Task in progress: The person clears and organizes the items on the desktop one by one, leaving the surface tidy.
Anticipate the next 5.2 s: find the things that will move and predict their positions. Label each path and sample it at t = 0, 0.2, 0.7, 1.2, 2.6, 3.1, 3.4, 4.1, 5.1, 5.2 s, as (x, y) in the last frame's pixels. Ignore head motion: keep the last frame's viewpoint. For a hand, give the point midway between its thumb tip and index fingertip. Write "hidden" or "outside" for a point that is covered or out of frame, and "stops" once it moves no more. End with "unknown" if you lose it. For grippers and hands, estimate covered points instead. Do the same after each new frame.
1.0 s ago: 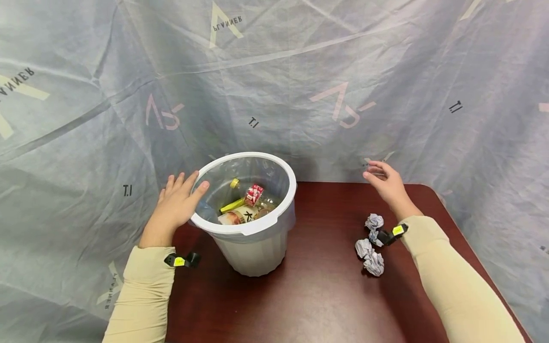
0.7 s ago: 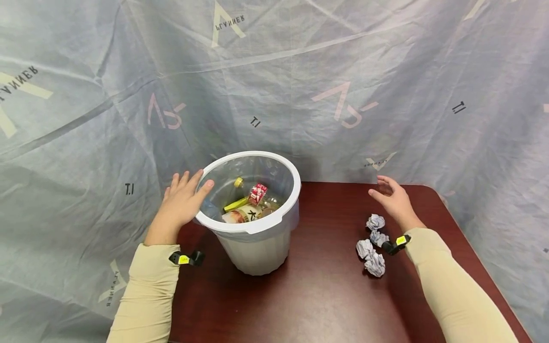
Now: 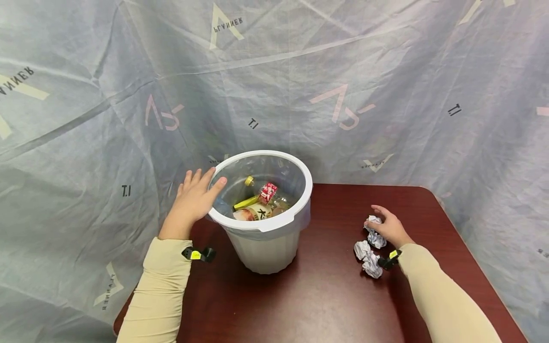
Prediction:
crumpled paper ball: (371, 224) (373, 223) (377, 215) (373, 187) (312, 147) (292, 151) (299, 197) stops
right hand: (370, 215) (369, 217) (373, 211) (367, 185) (306, 144) (284, 148) (288, 142) (351, 155) (384, 225) (384, 229)

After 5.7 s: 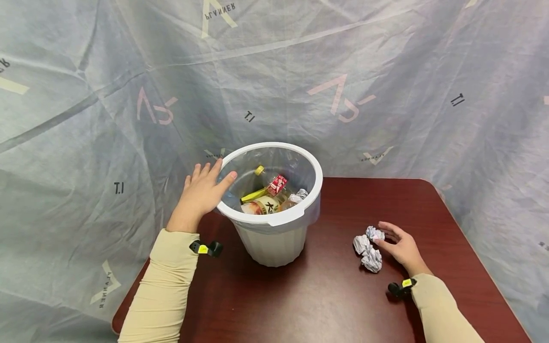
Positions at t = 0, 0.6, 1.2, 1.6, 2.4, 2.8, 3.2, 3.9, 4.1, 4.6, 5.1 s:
crumpled paper ball: (375, 233) (379, 227) (382, 193) (371, 169) (319, 147) (297, 148) (274, 203) stops
right hand: (378, 232) (384, 226) (386, 191) (377, 170) (326, 148) (304, 149) (299, 153) (352, 168) (360, 188) (359, 221) (359, 237)

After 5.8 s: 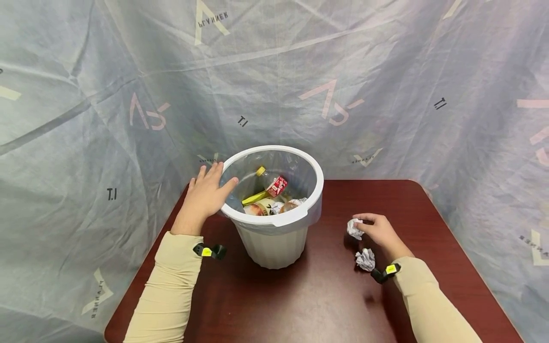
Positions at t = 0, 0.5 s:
crumpled paper ball: (355, 228) (359, 194)
right hand: (355, 221) (360, 188)

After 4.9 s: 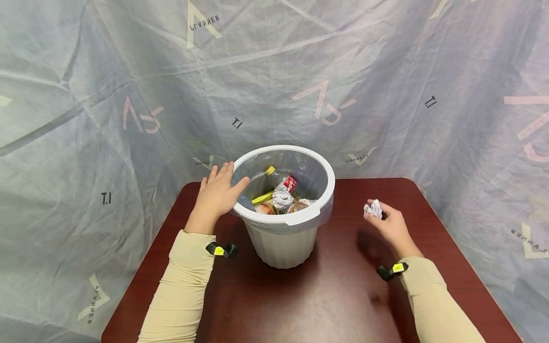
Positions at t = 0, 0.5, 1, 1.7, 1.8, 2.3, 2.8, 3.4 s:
white plastic trash bin: hidden hidden hidden hidden hidden (290, 206) (294, 202) (307, 186)
crumpled paper ball: (373, 211) (368, 167) (337, 149) (311, 190) stops
right hand: (367, 208) (361, 166) (331, 147) (316, 142) (317, 143) (318, 160) (323, 163) (334, 147)

